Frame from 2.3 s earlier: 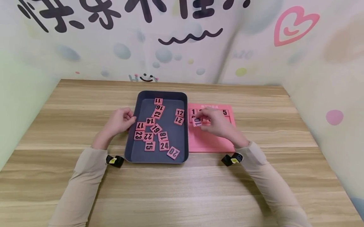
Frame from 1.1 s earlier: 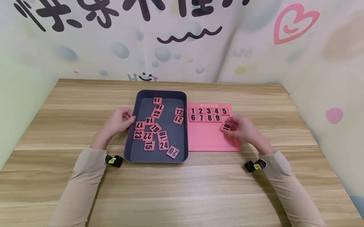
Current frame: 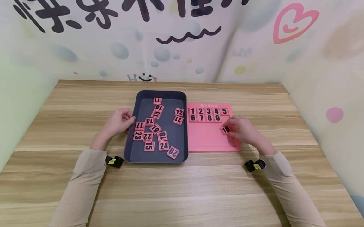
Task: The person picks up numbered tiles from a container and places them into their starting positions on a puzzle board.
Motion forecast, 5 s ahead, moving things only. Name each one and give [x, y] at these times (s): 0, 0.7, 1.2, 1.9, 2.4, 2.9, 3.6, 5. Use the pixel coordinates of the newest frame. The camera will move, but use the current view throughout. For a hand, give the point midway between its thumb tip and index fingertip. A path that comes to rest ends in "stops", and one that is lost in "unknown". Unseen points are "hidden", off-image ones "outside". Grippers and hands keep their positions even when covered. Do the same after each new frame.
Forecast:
pink number 10 tile: [225, 130] [227, 123] [226, 118] stops
right hand: [225, 130] [227, 124] [227, 119] [193, 103] [167, 97] [158, 96] [154, 100] [153, 100]

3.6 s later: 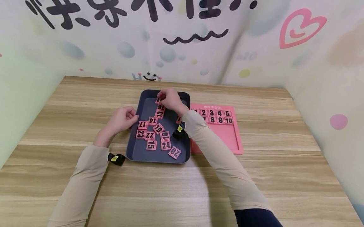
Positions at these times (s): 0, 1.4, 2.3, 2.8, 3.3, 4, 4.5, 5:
pink number 11 tile: [159, 101] [159, 100] [180, 108] [198, 120] [201, 132] [204, 134] [203, 136] [198, 131]
right hand: [158, 100] [157, 100] [179, 109] [198, 121] [199, 133] [204, 136] [204, 136] [199, 132]

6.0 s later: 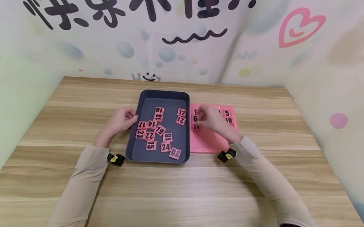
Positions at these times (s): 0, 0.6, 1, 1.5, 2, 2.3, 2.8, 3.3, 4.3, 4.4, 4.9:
pink number 12 tile: [182, 113] [176, 113] [173, 114] [172, 113] [172, 114] [171, 112] [192, 116] [206, 127] stops
right hand: [194, 120] [175, 108] [169, 110] [169, 109] [169, 114] [170, 113] [190, 116] [205, 128] [205, 127] [203, 126] [182, 113]

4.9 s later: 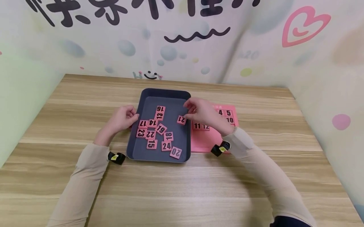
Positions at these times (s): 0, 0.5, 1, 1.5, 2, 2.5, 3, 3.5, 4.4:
pink number 13 tile: [160, 116] [160, 116] [158, 116] [158, 115] [161, 108] [182, 109] [208, 119] [219, 131] [215, 127]
right hand: [184, 112] [158, 109] [157, 114] [157, 116] [160, 110] [182, 110] [209, 122] [220, 132] [218, 131]

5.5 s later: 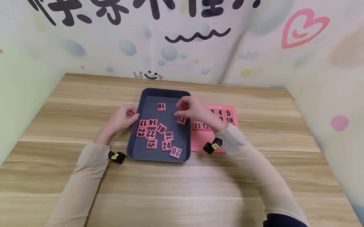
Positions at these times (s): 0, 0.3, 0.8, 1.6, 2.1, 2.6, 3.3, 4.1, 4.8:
pink number 14 tile: [153, 122] [153, 122] [153, 122] [152, 123] [157, 123] [166, 119] [208, 122] [224, 134] [224, 134]
right hand: [176, 111] [159, 110] [152, 115] [152, 122] [156, 124] [166, 121] [209, 124] [223, 136] [222, 136]

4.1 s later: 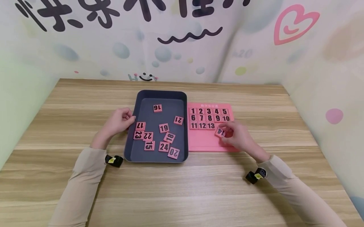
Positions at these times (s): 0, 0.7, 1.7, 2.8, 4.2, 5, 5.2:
right hand: [220, 134] [219, 135] [220, 135] [220, 127] [164, 128] [149, 146] [149, 146]

